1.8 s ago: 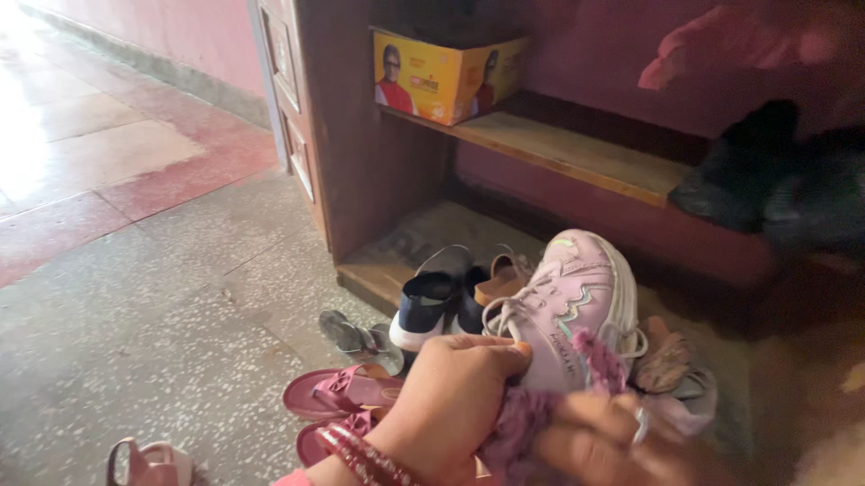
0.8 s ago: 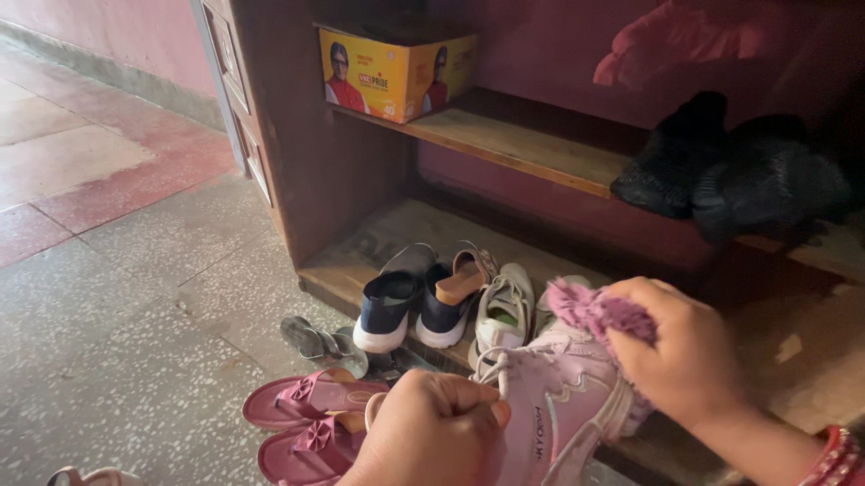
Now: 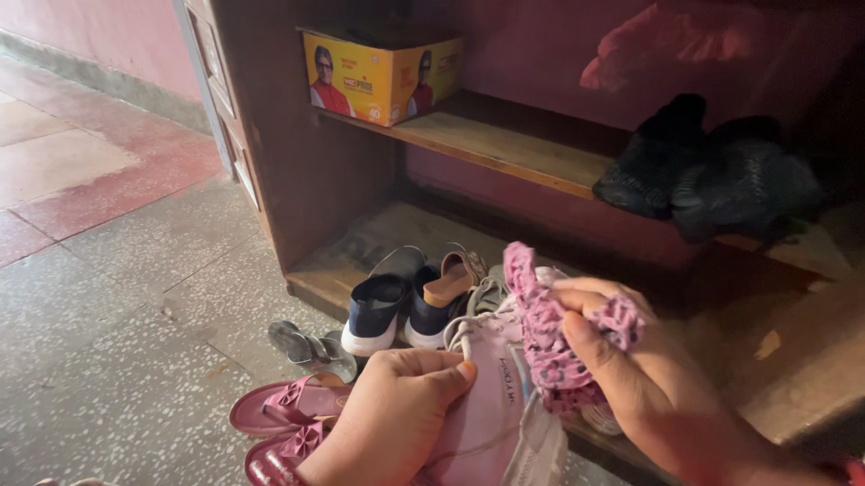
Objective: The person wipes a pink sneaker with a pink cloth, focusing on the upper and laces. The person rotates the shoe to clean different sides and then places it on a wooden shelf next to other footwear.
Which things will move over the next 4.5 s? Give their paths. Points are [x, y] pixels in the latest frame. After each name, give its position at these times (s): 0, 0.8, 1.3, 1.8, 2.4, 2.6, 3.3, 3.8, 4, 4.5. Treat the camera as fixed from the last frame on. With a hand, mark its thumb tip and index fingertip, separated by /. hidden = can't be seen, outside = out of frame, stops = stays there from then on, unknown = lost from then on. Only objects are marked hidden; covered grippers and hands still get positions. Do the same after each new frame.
pink lace-up sneaker: [503, 398] [513, 320] [489, 383] [482, 342] [489, 371] [522, 375] [486, 350] [516, 387] [528, 398] [514, 416]
pink patterned cloth: [557, 337] [525, 400] [533, 324] [463, 439] [581, 295] [625, 275] [430, 456] [594, 315] [611, 321] [542, 350]
left hand: [475, 361]/[486, 378] [454, 335]/[479, 347] [455, 334]/[477, 349] [438, 328]/[459, 340] [456, 340]/[460, 376] [468, 367]/[459, 406] [444, 340]/[446, 380] [468, 379]/[464, 399] [476, 402]/[464, 408] [465, 413]/[476, 405]
right hand: [585, 325]/[560, 305] [523, 449]/[513, 356] [525, 361]/[537, 293] [521, 471]/[491, 418] [591, 328]/[578, 276] [619, 286]/[621, 246] outside/[451, 433] [588, 331]/[576, 288] [596, 313]/[598, 282] [548, 375]/[528, 327]

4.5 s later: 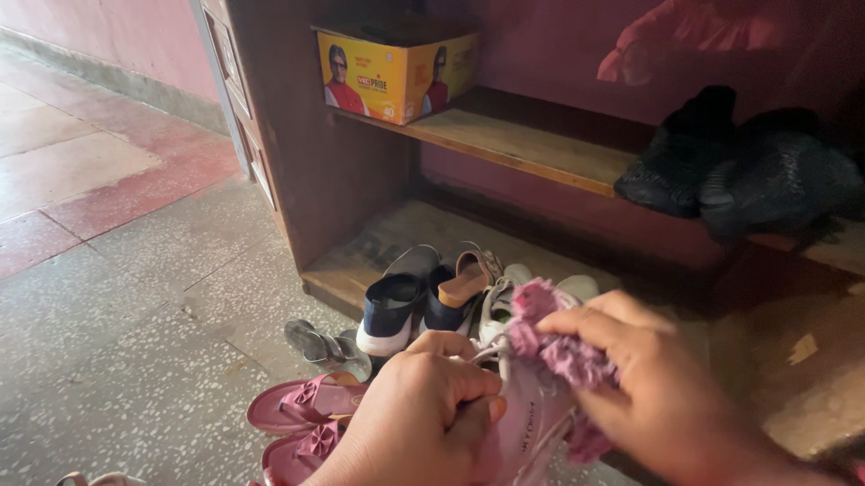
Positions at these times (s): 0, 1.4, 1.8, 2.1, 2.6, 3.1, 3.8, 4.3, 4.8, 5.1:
pink lace-up sneaker: [532, 418] [523, 435] [502, 416] [528, 404] [518, 373] [529, 451] [514, 364] [515, 482] [580, 458] [527, 458]
pink patterned cloth: [561, 351] [547, 347] [547, 379] [602, 330] [451, 443] [550, 337] [483, 452] [536, 421] [553, 331] [572, 388]
left hand: [482, 414]/[494, 406] [490, 402]/[487, 414] [490, 368]/[502, 386] [501, 377]/[508, 403] [449, 312]/[494, 373] [476, 314]/[513, 378] [450, 287]/[478, 344] [489, 376]/[505, 358] [555, 460]/[575, 427] [504, 404]/[523, 384]
right hand: [567, 377]/[547, 328] [544, 377]/[542, 341] [541, 406]/[542, 366] [590, 345]/[592, 308] [487, 474]/[480, 454] [546, 372]/[547, 322] [523, 484]/[505, 456] [522, 454]/[517, 379] [566, 359]/[557, 335] [592, 428]/[567, 384]

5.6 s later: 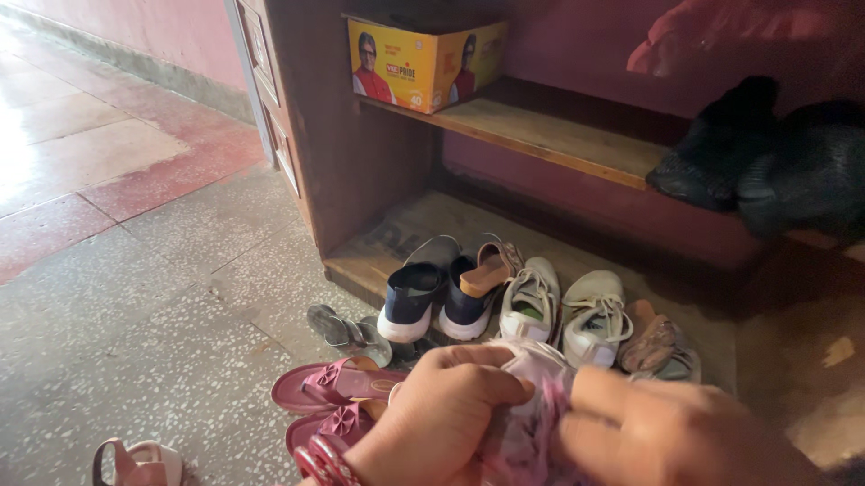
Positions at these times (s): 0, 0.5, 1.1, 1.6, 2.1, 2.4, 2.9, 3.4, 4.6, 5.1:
pink lace-up sneaker: [524, 405] [583, 422] [608, 374] [557, 347] [545, 422] [548, 312] [546, 380] [539, 390] [523, 371] [516, 358]
pink patterned cloth: [547, 425] [617, 335] [683, 334] [659, 333] [568, 347] [533, 355] [632, 310] [599, 332] [610, 355] [604, 352]
left hand: [528, 380]/[531, 360] [551, 429]/[544, 437] [561, 471]/[577, 433] [528, 355]/[512, 363] [519, 374]/[508, 369] [489, 359]/[494, 358] [513, 374]/[513, 359] [506, 379]/[500, 360] [515, 382]/[496, 370] [496, 356]/[493, 347]
right hand: [587, 473]/[583, 448] [613, 350]/[605, 331] [661, 292]/[632, 298] [642, 320]/[634, 304] [583, 359]/[590, 282] [555, 406]/[527, 346] [654, 313]/[629, 274] [609, 415]/[611, 289] [592, 416]/[592, 306] [606, 401]/[596, 337]

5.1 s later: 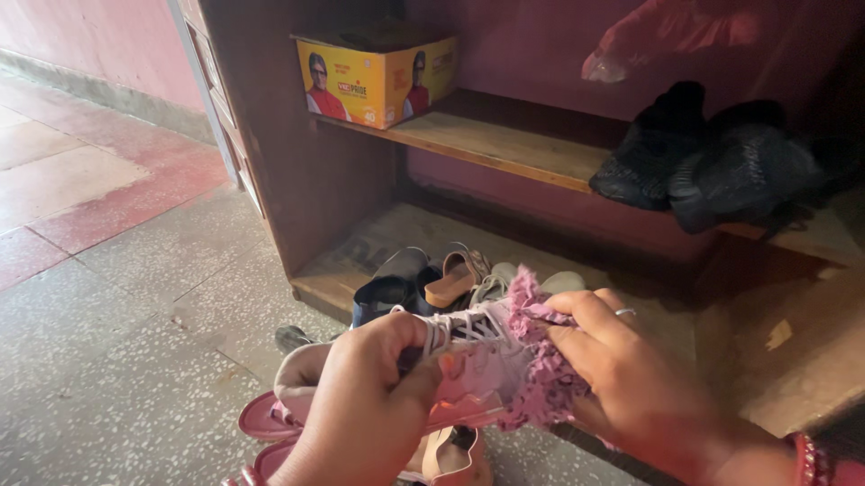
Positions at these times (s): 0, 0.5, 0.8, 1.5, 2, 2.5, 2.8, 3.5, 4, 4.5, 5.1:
pink lace-up sneaker: [457, 367] [482, 371] [486, 388] [492, 377] [476, 340] [466, 335] [457, 343] [399, 341] [436, 324] [485, 374] [456, 436]
pink patterned cloth: [541, 354] [636, 318] [677, 285] [556, 294] [570, 289] [577, 306] [557, 319] [471, 370] [526, 386] [522, 333] [480, 332]
left hand: [437, 367]/[435, 358] [438, 364]/[440, 353] [456, 377]/[453, 366] [473, 406]/[474, 378] [452, 366]/[447, 343] [430, 319]/[369, 297] [437, 343]/[414, 312] [451, 366]/[442, 313] [422, 356]/[412, 278] [454, 378]/[475, 339] [437, 324]/[437, 309]
right hand: [545, 401]/[532, 340] [615, 289]/[618, 273] [729, 214]/[718, 200] [565, 322]/[563, 302] [545, 344]/[554, 285] [577, 343]/[589, 282] [578, 372]/[576, 291] [496, 430]/[463, 352] [537, 407]/[524, 360] [537, 336]/[533, 288] [471, 407]/[484, 356]

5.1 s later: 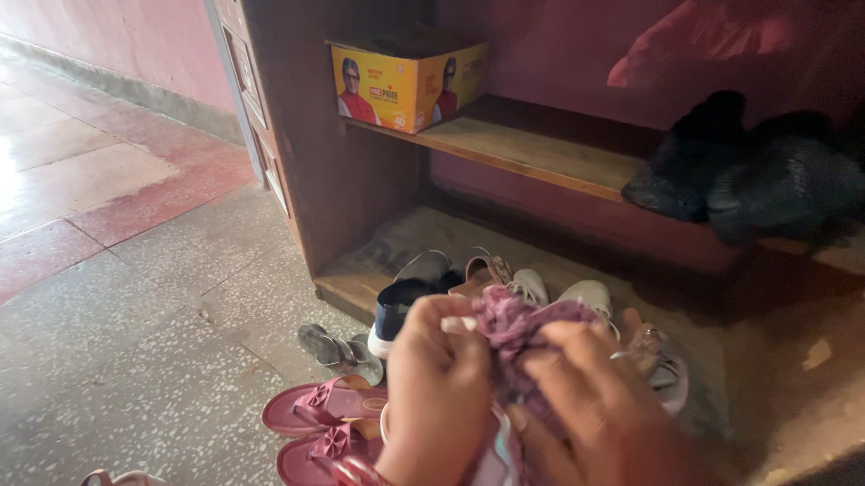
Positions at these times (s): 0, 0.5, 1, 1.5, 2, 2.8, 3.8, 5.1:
pink lace-up sneaker: [497, 439] [516, 434] [547, 389] [563, 398] [595, 384] [568, 381] [649, 100] [599, 144]
pink patterned cloth: [524, 335] [525, 345] [565, 300] [567, 290] [674, 358] [633, 391] [637, 162] [621, 296]
left hand: [478, 324]/[478, 310] [487, 295]/[489, 293] [511, 322]/[519, 325] [545, 325]/[542, 341] [590, 354]/[538, 322] [555, 383]/[538, 368] [504, 337]/[486, 259] [551, 370]/[551, 318]
right hand: [515, 410]/[529, 359] [539, 377]/[535, 357] [577, 332]/[577, 321] [588, 319]/[588, 316] [630, 299]/[597, 305] [593, 438]/[577, 374] [671, 90]/[701, 87] [629, 283]/[637, 267]

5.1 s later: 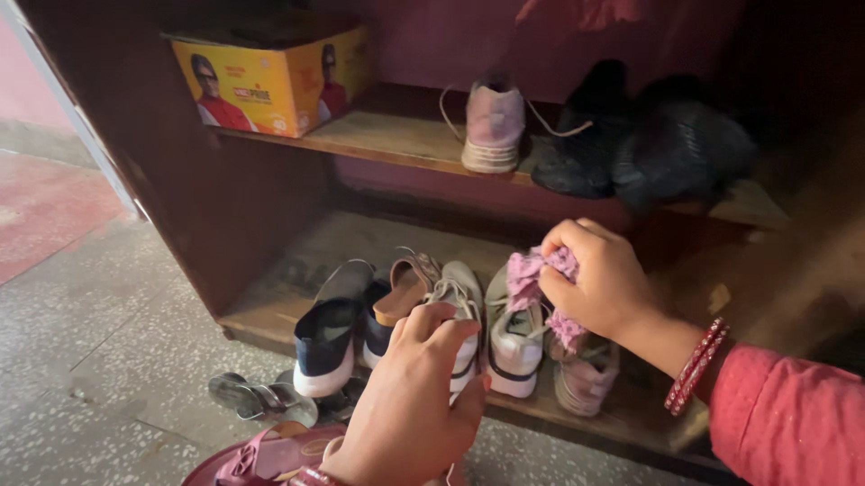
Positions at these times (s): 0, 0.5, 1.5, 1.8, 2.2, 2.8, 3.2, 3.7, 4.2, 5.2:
pink patterned cloth: [541, 283] [607, 421] [633, 399] [532, 420] [361, 465] [311, 361] [422, 313] [410, 327] [401, 352] [396, 406]
pink lace-up sneaker: [585, 378] [577, 382] [585, 410] outside outside [285, 476] [345, 412] [324, 402] [303, 431] [318, 475]
left hand: [481, 384]/[472, 327] [529, 423]/[533, 376] [529, 416]/[496, 358] [466, 351]/[446, 373] [267, 355]/[332, 409] [275, 294]/[283, 356] [303, 301]/[308, 345] [256, 296]/[288, 320] [299, 282]/[321, 310] [304, 318]/[320, 337]
right hand: [546, 269]/[551, 252] [589, 391]/[582, 353] [571, 345]/[563, 331] [461, 346]/[451, 331] [331, 370]/[331, 365] [295, 376]/[325, 353] [417, 327]/[408, 315] [411, 348]/[410, 345] [337, 349]/[377, 354] [349, 402]/[332, 381]

